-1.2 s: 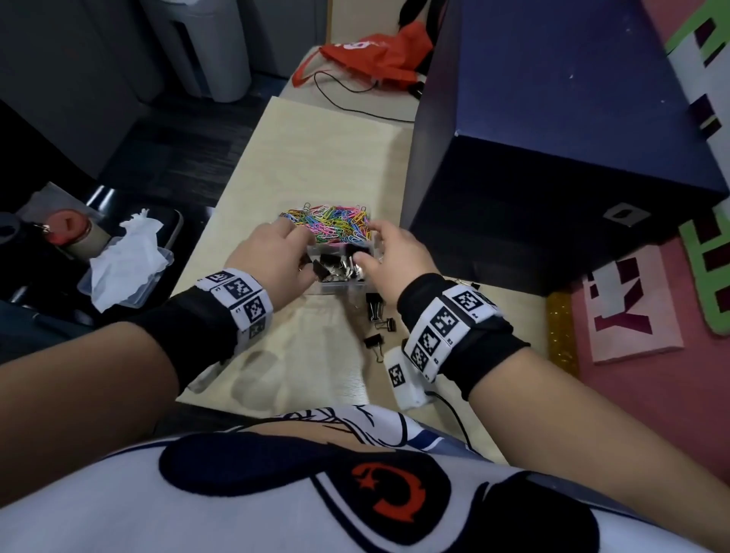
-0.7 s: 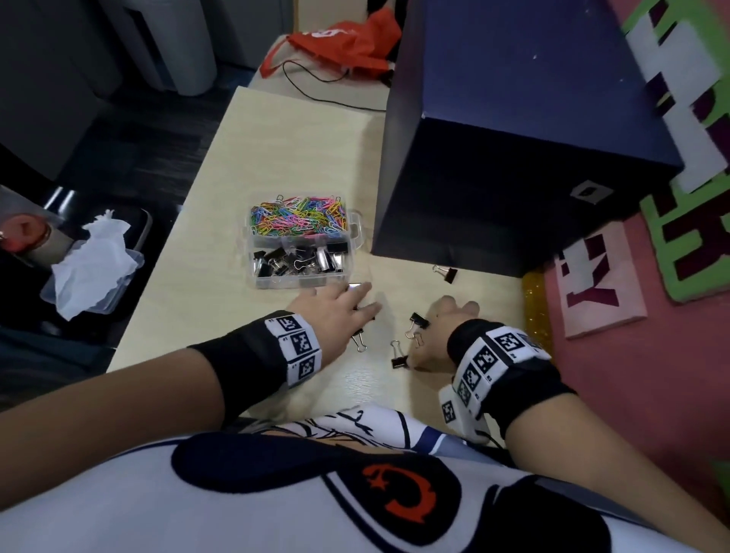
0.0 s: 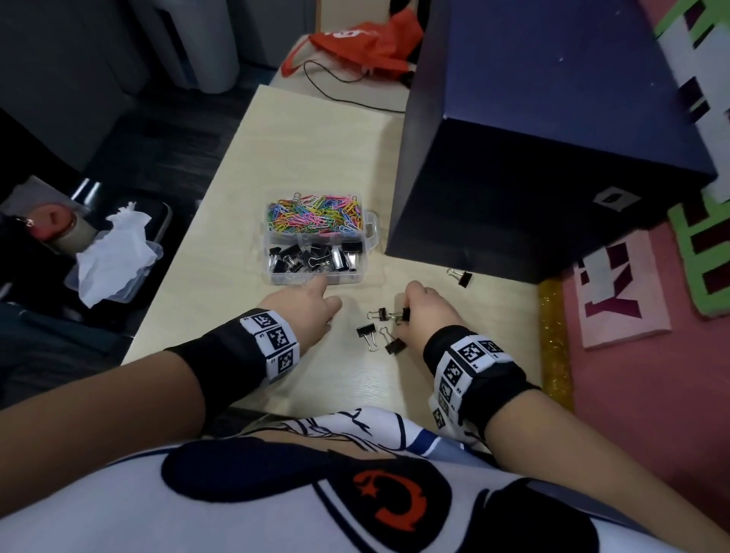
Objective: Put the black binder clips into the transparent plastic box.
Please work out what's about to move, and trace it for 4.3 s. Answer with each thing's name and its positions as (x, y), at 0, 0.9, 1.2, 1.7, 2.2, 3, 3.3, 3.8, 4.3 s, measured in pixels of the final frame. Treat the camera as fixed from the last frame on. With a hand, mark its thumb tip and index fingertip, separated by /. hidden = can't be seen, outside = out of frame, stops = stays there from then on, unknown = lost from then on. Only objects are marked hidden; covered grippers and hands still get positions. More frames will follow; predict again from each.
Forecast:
transparent plastic box of clips: (316, 238) (316, 238) (316, 238) (316, 238) (316, 238) (316, 238) (316, 238) (316, 238) (339, 279)
black binder clip: (394, 344) (394, 344) (405, 325) (437, 292) hidden hidden hidden hidden hidden
black binder clip: (404, 315) (386, 274) (386, 274) (386, 274) (386, 274) hidden hidden hidden hidden
left hand: (327, 317)/(320, 308) (331, 289)/(343, 265) (350, 301)/(364, 282) (343, 322)/(369, 305) (321, 279)/(327, 254) (327, 327)/(340, 315) (325, 317)/(340, 309) (294, 265)/(300, 249) (354, 307)/(350, 307)
right hand: (403, 323)/(408, 302) (377, 333)/(375, 306) (407, 311)/(402, 310) (424, 311)/(443, 279) (399, 313)/(395, 295) (414, 315)/(399, 310) (400, 309)/(388, 307) (380, 269)/(381, 253) (439, 320)/(423, 315)

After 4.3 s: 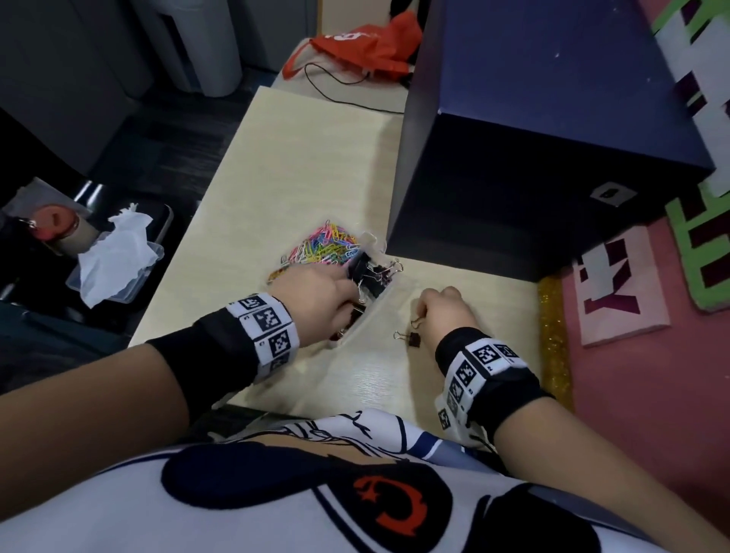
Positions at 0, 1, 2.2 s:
transparent plastic box of clips: (336, 277) (337, 289) (345, 289)
left hand: (351, 304)/(347, 305) (289, 262)/(304, 230) (298, 282)/(302, 249)
right hand: (437, 318)/(421, 313) (414, 327)/(412, 323) (399, 306)/(403, 296)

